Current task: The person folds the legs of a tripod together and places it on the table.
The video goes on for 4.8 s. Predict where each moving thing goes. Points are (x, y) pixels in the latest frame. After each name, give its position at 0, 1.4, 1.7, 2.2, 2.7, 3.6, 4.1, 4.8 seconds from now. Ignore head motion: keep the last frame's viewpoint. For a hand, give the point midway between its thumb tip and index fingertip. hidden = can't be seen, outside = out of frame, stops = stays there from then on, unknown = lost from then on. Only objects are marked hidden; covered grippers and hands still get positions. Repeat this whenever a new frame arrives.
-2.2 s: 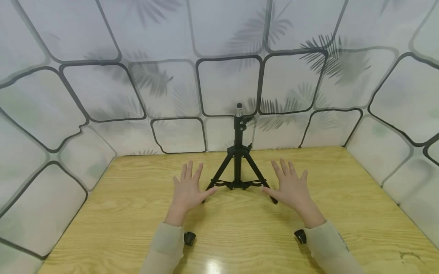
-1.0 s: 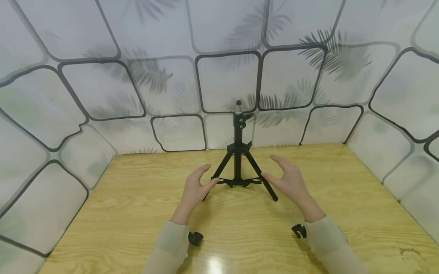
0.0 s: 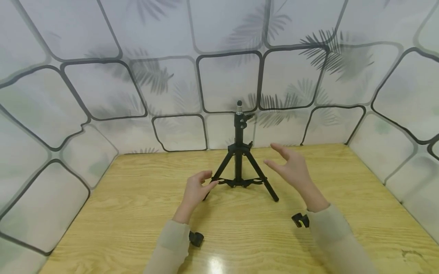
right hand: (268, 153) (255, 119) (248, 114) (241, 115) stops

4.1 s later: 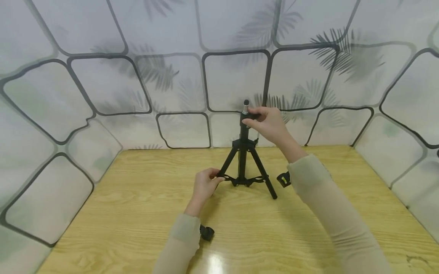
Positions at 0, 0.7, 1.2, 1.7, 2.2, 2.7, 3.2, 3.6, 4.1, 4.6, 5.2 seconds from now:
left hand: (223, 175) (226, 173) (227, 171) (228, 169) (229, 168) (231, 167) (232, 167) (233, 166) (234, 166) (236, 165) (238, 165)

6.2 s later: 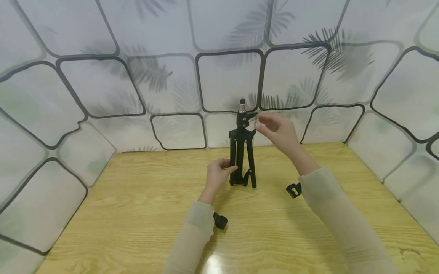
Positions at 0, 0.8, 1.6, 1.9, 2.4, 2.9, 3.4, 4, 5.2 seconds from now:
right hand: (257, 122) (252, 154) (249, 161) (248, 161) (248, 161) stops

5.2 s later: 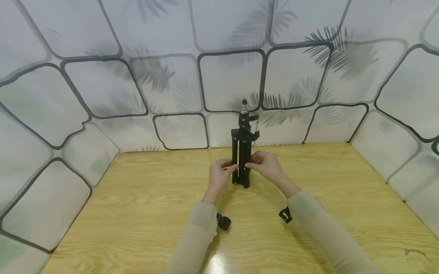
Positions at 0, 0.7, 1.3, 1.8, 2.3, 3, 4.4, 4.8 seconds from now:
left hand: (237, 162) (236, 161) (236, 162) (236, 162) (236, 162) (236, 161) (244, 167) (245, 166)
right hand: (247, 162) (246, 164) (248, 162) (254, 156) stops

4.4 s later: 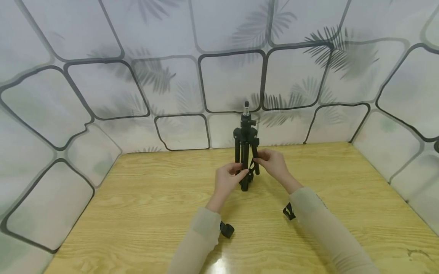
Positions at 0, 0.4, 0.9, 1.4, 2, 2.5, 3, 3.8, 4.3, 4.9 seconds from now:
left hand: (245, 167) (246, 167) (245, 166) (241, 164) (236, 162) stops
right hand: (254, 157) (254, 157) (256, 159) (256, 162) (254, 167) (254, 168) (252, 166) (249, 165) (249, 166) (248, 181)

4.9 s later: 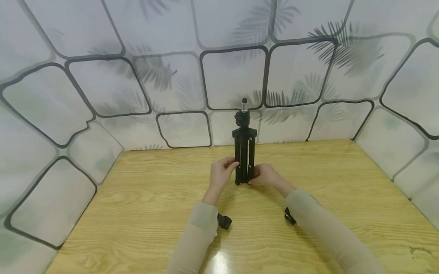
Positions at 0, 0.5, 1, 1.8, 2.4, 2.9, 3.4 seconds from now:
black tripod: (244, 146) (244, 146) (244, 146) (245, 146) (241, 149) (236, 156) (239, 165)
left hand: (238, 160) (239, 159) (228, 127) (248, 106) (233, 111) (199, 137) (197, 161)
right hand: (250, 179) (250, 179) (249, 179) (249, 179) (255, 177) (270, 168) (277, 166)

